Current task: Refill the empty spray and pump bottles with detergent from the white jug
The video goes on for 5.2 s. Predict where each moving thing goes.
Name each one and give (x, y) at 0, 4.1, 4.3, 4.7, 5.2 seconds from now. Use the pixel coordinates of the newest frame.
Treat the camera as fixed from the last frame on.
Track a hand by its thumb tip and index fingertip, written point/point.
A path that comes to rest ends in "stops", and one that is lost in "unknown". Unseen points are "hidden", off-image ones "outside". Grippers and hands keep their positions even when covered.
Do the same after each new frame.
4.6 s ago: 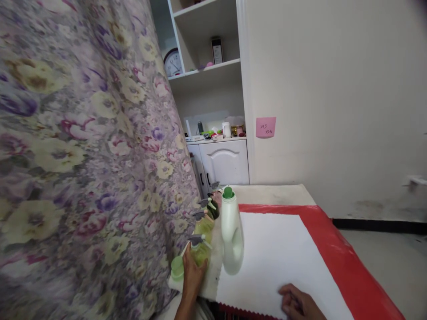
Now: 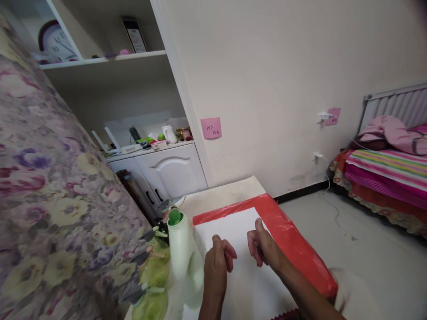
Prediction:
yellow-green translucent spray bottle: (151, 308) (258, 307) (255, 313) (258, 315) (260, 274)
grey trigger spray head with tube: (141, 292) hidden (227, 280) (166, 279) (221, 272)
right hand: (259, 219)/(253, 255) outside/(241, 280) outside/(240, 283) outside/(251, 287) (260, 295)/(260, 256)

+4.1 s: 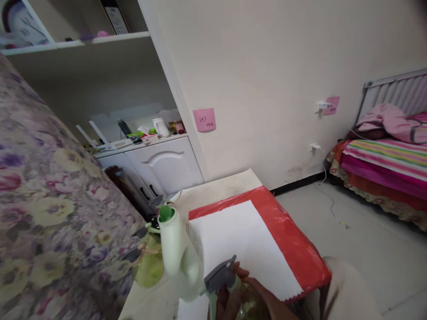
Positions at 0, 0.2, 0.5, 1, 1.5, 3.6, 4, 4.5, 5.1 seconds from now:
white detergent jug: (179, 253) (179, 253) (179, 253) (179, 253) (179, 253) (171, 223) (265, 203) (318, 247) (310, 251)
yellow-green translucent spray bottle: (250, 304) (247, 310) (252, 308) (254, 267) (251, 259) (242, 265) (242, 265) (242, 265) (246, 259)
grey trigger spray head with tube: hidden (218, 278) (151, 282) (216, 266) (221, 264) stops
right hand: outside/(233, 276) outside/(233, 279) outside/(245, 280) (254, 288)/(255, 249) (248, 276)/(253, 243) (183, 229)/(194, 247) (295, 197)/(314, 227) (309, 234)/(319, 238) (298, 248)/(306, 246)

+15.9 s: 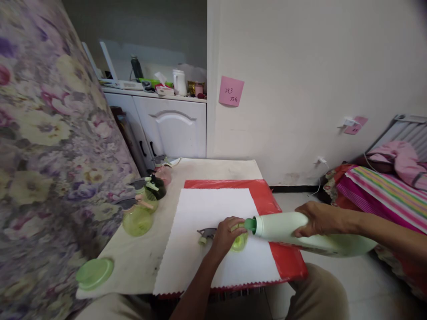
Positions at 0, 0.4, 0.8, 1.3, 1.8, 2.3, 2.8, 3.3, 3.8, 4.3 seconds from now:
white detergent jug: (307, 235) (305, 238) (302, 241) (303, 231) (257, 200) (245, 198) stops
yellow-green translucent spray bottle: (239, 238) (238, 239) (237, 238) (239, 237) (238, 237) (238, 237) (238, 237) (237, 238) (236, 236) (233, 249)
grey trigger spray head with tube: (207, 234) (207, 234) (207, 234) (207, 234) (207, 234) (207, 234) (207, 234) (209, 236) (205, 236) (187, 226)
left hand: (245, 230)/(248, 223) (245, 229)/(247, 224) (244, 229)/(246, 223) (243, 226)/(246, 219) (235, 225)/(238, 218) (231, 234)/(230, 224) (194, 250)/(193, 247) (206, 241)/(202, 241) (204, 244)/(200, 247) (198, 229)/(193, 221)

